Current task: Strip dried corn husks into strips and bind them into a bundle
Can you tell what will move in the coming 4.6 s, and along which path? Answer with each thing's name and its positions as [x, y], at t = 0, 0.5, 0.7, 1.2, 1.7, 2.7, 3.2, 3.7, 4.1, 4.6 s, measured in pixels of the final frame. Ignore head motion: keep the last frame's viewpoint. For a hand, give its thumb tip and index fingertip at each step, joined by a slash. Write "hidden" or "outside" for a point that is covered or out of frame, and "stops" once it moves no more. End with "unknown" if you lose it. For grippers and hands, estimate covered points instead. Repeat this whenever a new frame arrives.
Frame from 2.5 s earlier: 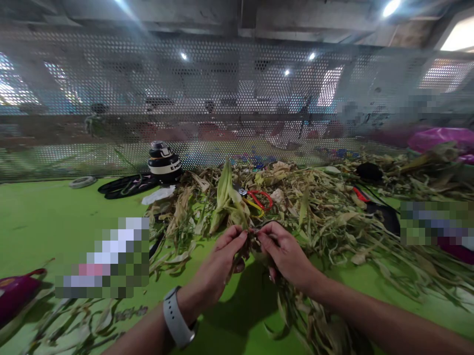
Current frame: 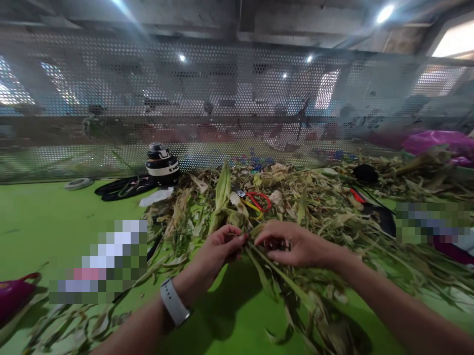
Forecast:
bundle of corn husk strips: [250, 244] [253, 243] [251, 242] [252, 246] [252, 240] [251, 246] [253, 238] [265, 257] [277, 277] [256, 242]
left hand: [250, 238]/[242, 238] [255, 243]/[244, 243] [252, 242]/[243, 241] [254, 245]/[246, 243] [251, 242]/[245, 239] [255, 246]/[241, 241] [253, 240]/[245, 234] [266, 266]/[267, 268] [277, 288]/[276, 294] [256, 245]/[256, 248]
right hand: [267, 254]/[255, 246] [260, 235]/[260, 243] [262, 241]/[252, 237] [268, 226]/[259, 228] [258, 236]/[258, 243] [258, 245]/[262, 248] [258, 232]/[264, 228] [255, 240]/[269, 254] [269, 218]/[278, 231] [260, 236]/[266, 241]

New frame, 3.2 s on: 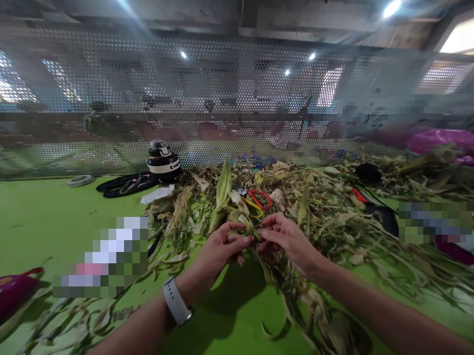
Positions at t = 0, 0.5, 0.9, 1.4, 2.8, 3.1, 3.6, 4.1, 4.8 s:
bundle of corn husk strips: [254, 237] [266, 255] [278, 275] [257, 240] [252, 237] [249, 243] [254, 239] [266, 257] [258, 245]
left hand: [254, 238]/[246, 232] [267, 264]/[268, 267] [278, 286]/[277, 292] [257, 243]/[257, 246] [251, 233]/[249, 237] [252, 233]/[251, 240] [254, 236]/[248, 250] unknown
right hand: [259, 231]/[265, 226] [256, 238]/[270, 253] [270, 216]/[279, 230] [261, 234]/[267, 239] [258, 242]/[256, 240] [253, 256]/[259, 264] [261, 235]/[258, 241] [255, 239]/[257, 243] [261, 235]/[268, 244]

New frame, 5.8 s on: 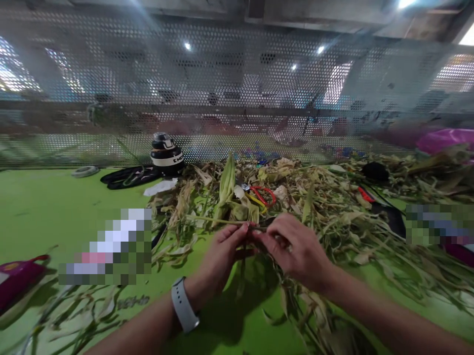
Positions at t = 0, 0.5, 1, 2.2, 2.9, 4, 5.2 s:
bundle of corn husk strips: [252, 231] [257, 235] [264, 242] [273, 261] [261, 242] [247, 217] [251, 229]
left hand: [252, 227]/[257, 229] [257, 231]/[257, 237] [267, 243]/[261, 263] [281, 269]/[274, 288] [250, 227]/[253, 235] [234, 215]/[244, 209] [252, 225]/[251, 217]
right hand: [260, 241]/[263, 244] [262, 240]/[269, 251] [269, 217]/[273, 235] [263, 228]/[257, 237] [309, 252]/[295, 238] [291, 208]/[281, 199] [256, 264]/[255, 263]

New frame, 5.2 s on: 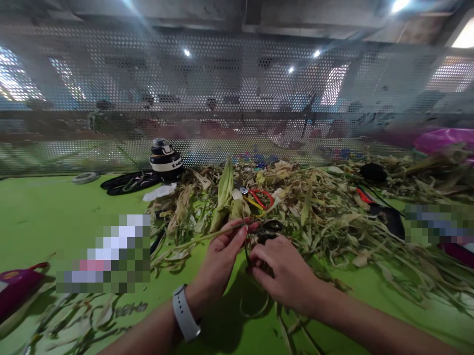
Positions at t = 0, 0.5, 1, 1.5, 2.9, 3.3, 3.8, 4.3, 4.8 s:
bundle of corn husk strips: [248, 233] [256, 233] [263, 238] [263, 239] [256, 239] [256, 239] [252, 235] [249, 237] [258, 237]
left hand: [249, 229]/[249, 221] [248, 236]/[252, 227] [264, 245]/[262, 243] [262, 248]/[259, 239] [250, 241]/[258, 234] [251, 238]/[258, 234] [247, 231]/[246, 223] [246, 230]/[243, 224] [255, 239]/[259, 236]
right hand: [254, 268]/[252, 267] [267, 237]/[266, 239] [268, 230]/[273, 232] [270, 228]/[272, 229] [260, 241]/[260, 247] [261, 239]/[259, 241] [254, 251]/[261, 258] [260, 261]/[259, 265] [268, 232]/[267, 238]

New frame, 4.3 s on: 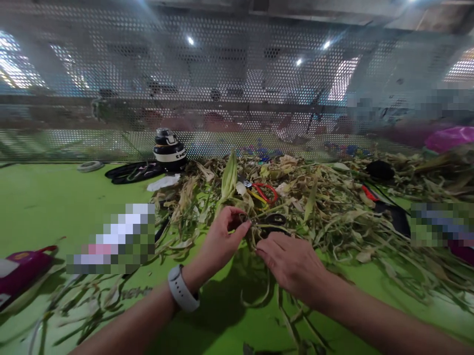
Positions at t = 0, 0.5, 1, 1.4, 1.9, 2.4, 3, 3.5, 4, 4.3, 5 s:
bundle of corn husk strips: [253, 229] [263, 229] [258, 226] [260, 230] [260, 229] [263, 233] [261, 231] [263, 232] [272, 241] [284, 268] [272, 243]
left hand: [251, 222]/[247, 216] [259, 231]/[263, 229] [256, 225]/[255, 224] [257, 229]/[255, 223] [252, 226]/[247, 223] [261, 231]/[255, 228] [257, 229]/[250, 223] [262, 238]/[261, 233] [272, 249]/[277, 243] [285, 276]/[283, 298] [273, 247]/[273, 248]
right hand: [264, 253]/[262, 257] [272, 225]/[271, 231] [270, 239]/[271, 235] [251, 279]/[258, 260] [285, 236]/[269, 227] [267, 238]/[267, 245] [268, 233]/[271, 239] [269, 230]/[270, 226] [270, 226]/[272, 231] [275, 218]/[278, 226] [274, 231]/[270, 232]

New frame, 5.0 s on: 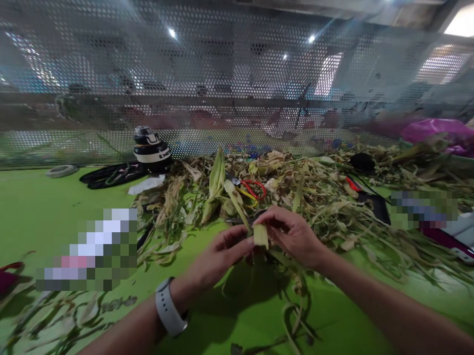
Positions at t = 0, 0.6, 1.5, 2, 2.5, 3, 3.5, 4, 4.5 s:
bundle of corn husk strips: [259, 240] [251, 231] [245, 230] [254, 236] [259, 251] [267, 257] [255, 243] [252, 231] [249, 227]
left hand: [260, 243]/[261, 244] [251, 228]/[250, 231] [247, 222]/[251, 223] [259, 240]/[264, 238] [267, 259]/[273, 263] unknown
right hand: [261, 228]/[258, 228] [255, 235]/[261, 243] [240, 274]/[255, 285] [259, 232]/[256, 234] [254, 234]/[251, 229] [252, 229]/[252, 236] [257, 233]/[268, 244] [264, 227]/[271, 235] [257, 232]/[263, 238]

